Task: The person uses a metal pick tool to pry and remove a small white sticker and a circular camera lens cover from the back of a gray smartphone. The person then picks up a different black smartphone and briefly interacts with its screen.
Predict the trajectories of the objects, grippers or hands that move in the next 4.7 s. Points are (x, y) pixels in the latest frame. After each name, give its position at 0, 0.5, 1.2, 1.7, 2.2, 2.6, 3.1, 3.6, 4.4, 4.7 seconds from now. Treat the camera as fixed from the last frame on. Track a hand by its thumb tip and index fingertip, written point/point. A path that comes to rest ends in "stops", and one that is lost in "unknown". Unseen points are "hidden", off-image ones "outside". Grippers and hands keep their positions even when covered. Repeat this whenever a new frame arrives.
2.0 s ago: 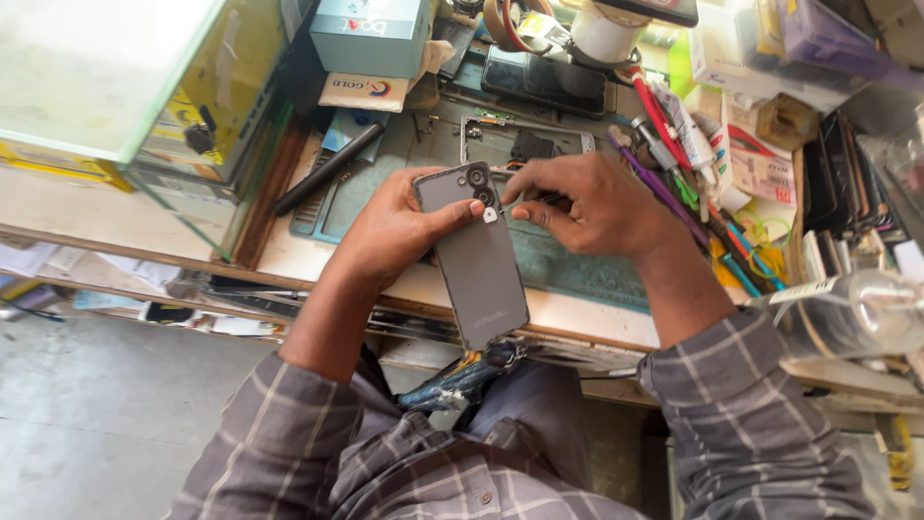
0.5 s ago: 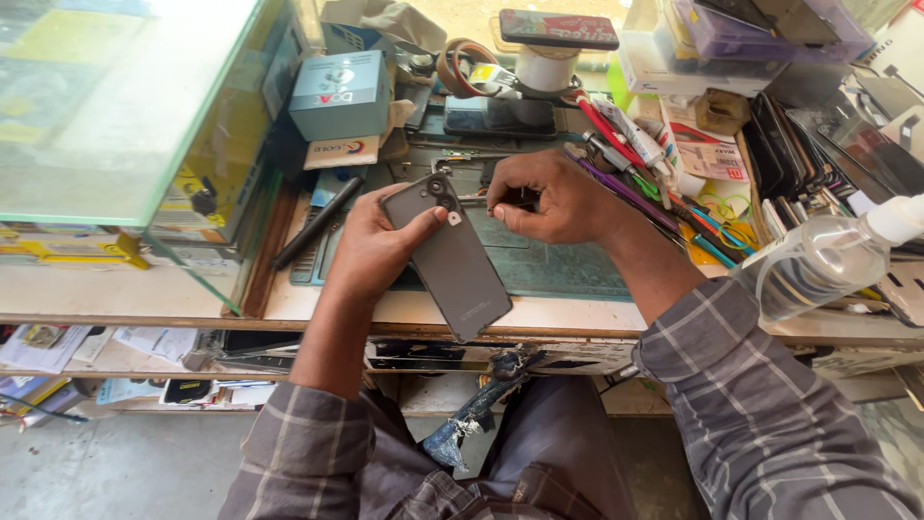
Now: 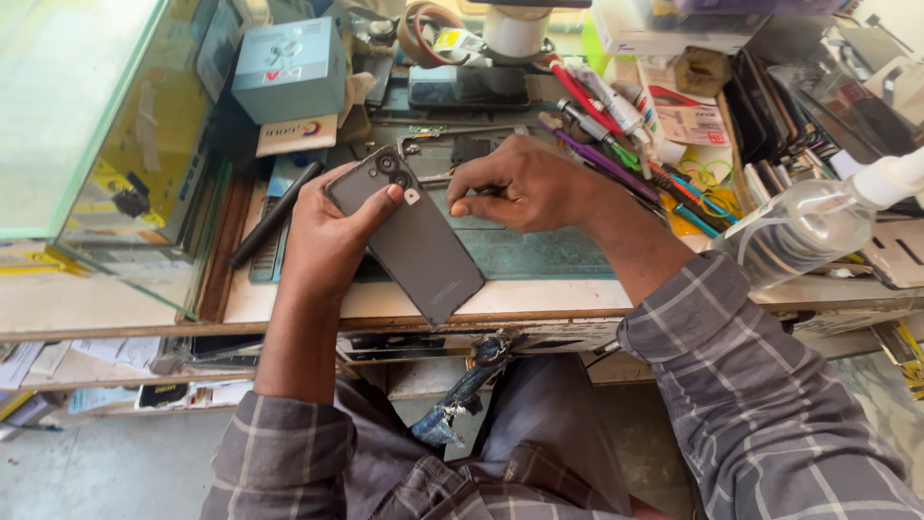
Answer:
gray smartphone back panel: (407, 234) (398, 233) (400, 237) (396, 237) (394, 233) (391, 230) (387, 227) (390, 221) (394, 227) (396, 227)
metal tweezers: (476, 188) hidden hidden (466, 181) (478, 187) (489, 179) (478, 182) (489, 167) (471, 197) (469, 197)
left hand: (399, 191)/(396, 191) (391, 190)/(389, 188) (388, 196)/(392, 186) (382, 189)/(388, 169) (369, 182)/(376, 150) (360, 182)/(369, 152) (357, 176)/(365, 148) (373, 189)/(385, 161) (378, 197)/(388, 168) (382, 196)/(386, 172)
right hand: (461, 215)/(459, 208) (496, 291)/(495, 286) (445, 166)/(417, 144) (462, 161)/(440, 147) (437, 185)/(431, 160) (441, 170)/(448, 153) (435, 200)/(431, 183) (455, 155)/(415, 135) (430, 201)/(425, 183) (427, 200)/(424, 184)

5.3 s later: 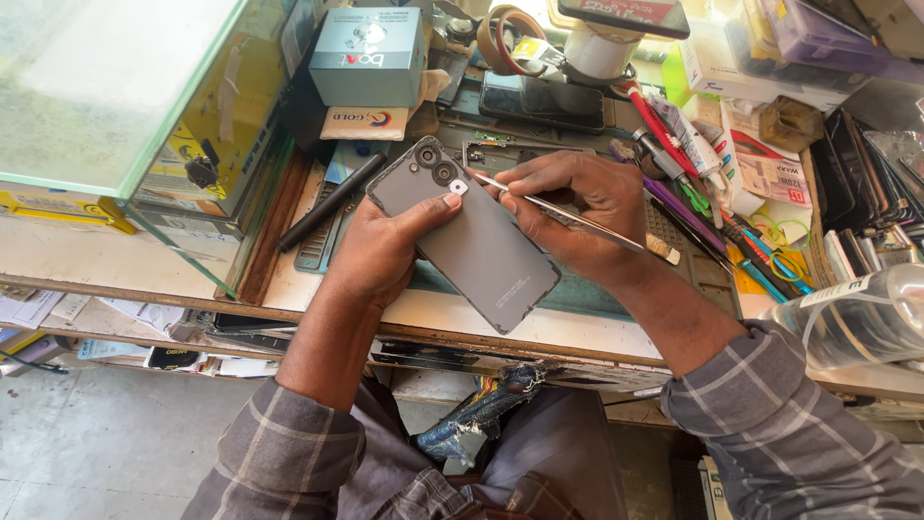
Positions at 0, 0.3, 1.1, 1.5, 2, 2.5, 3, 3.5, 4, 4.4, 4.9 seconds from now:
metal tweezers: (559, 212) (553, 218) (551, 217) (541, 230) (543, 221) (540, 232) (546, 230) (532, 237) (546, 227) (538, 236) (537, 233)
right hand: (510, 204)/(518, 191) (506, 213)/(512, 200) (503, 211)/(509, 198) (498, 215)/(504, 202) stops

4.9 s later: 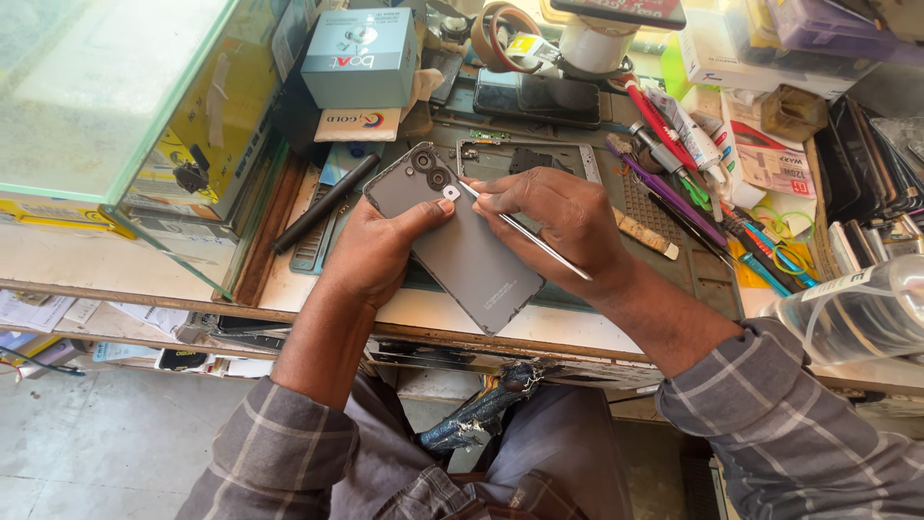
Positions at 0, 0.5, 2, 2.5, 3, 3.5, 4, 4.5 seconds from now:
gray smartphone back panel: (455, 237) (455, 240) (461, 257) (459, 266) (460, 269) stops
metal tweezers: (525, 231) (581, 203) (543, 191) (541, 198) (542, 206) stops
left hand: (444, 207)/(445, 184) (450, 206)/(468, 183) (462, 224)/(470, 201) (463, 230)/(475, 201) (462, 234)/(472, 211) (465, 237)/(482, 216) stops
right hand: (486, 213)/(491, 204) (514, 180)/(525, 173) (509, 209)/(502, 189) (506, 202)/(505, 194) (506, 226)/(509, 206) (508, 212)/(505, 201) (507, 214)/(508, 202) (508, 226)/(508, 208)

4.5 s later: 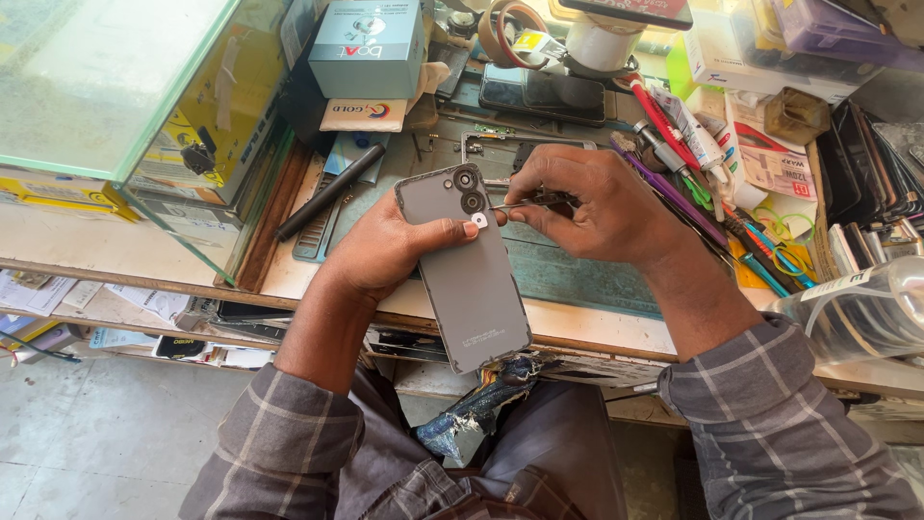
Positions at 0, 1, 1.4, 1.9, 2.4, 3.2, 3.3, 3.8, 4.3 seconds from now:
right hand: (514, 217)/(514, 199) (515, 207)/(508, 194) (513, 213)/(511, 200) (515, 215)/(512, 194) (512, 212)/(512, 190) (512, 211)/(509, 185) (512, 209)/(509, 191) (513, 205)/(507, 193) (520, 194)/(515, 181)

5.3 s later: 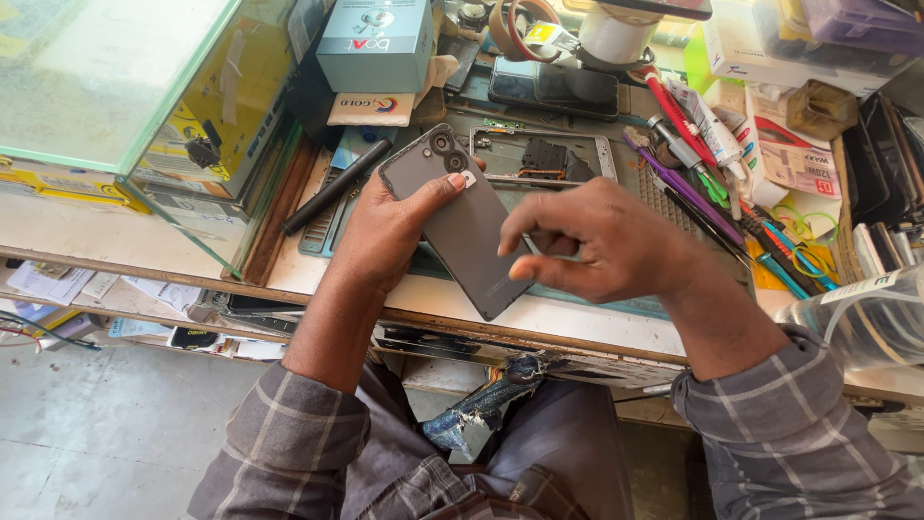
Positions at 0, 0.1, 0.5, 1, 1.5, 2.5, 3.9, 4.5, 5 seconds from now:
gray smartphone back panel: (461, 222) (460, 221) (460, 225) (462, 230) (464, 230) (462, 230) (509, 230) stops
metal tweezers: (560, 259) hidden hidden hidden hidden (524, 354) (556, 175) stops
left hand: (460, 178)/(471, 162) (459, 179)/(467, 159) (462, 183)/(473, 164) (464, 187)/(473, 169) (463, 188)/(473, 170) (466, 187)/(480, 169) (327, 346)/(304, 348) (304, 319)/(290, 262) (298, 317)/(268, 248)
right hand: (522, 261)/(516, 253) (534, 234)/(522, 239) (519, 265)/(513, 264) (499, 341)/(482, 334) (478, 316)/(456, 302) (486, 371)/(470, 361) (523, 178)/(527, 182) stops

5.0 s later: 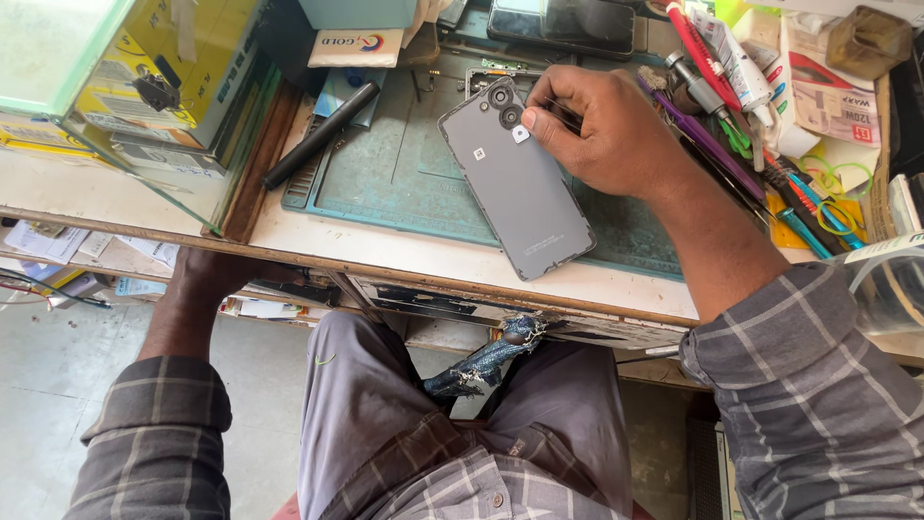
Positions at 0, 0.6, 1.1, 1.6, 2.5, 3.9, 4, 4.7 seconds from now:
gray smartphone back panel: (515, 178) (516, 177) (512, 174) (512, 174) (516, 173) (534, 189) (532, 182) (520, 171)
metal tweezers: (566, 116) (563, 113) (559, 112) (559, 113) hidden (623, 69) (631, 83) (596, 126)
left hand: (294, 277)/(259, 205) (294, 284)/(273, 228) (280, 285)/(265, 231) (281, 279)/(267, 230) (416, 260)/(398, 178) (502, 123)/(520, 120) (510, 119)/(521, 119) (482, 112)/(499, 109)
right hand: (527, 120)/(533, 121) (525, 118)/(530, 117) (521, 117)/(527, 118) (519, 118)/(526, 116) (535, 114)/(537, 122) (624, 41)/outside (609, 50)/outside (535, 123)/(535, 91)

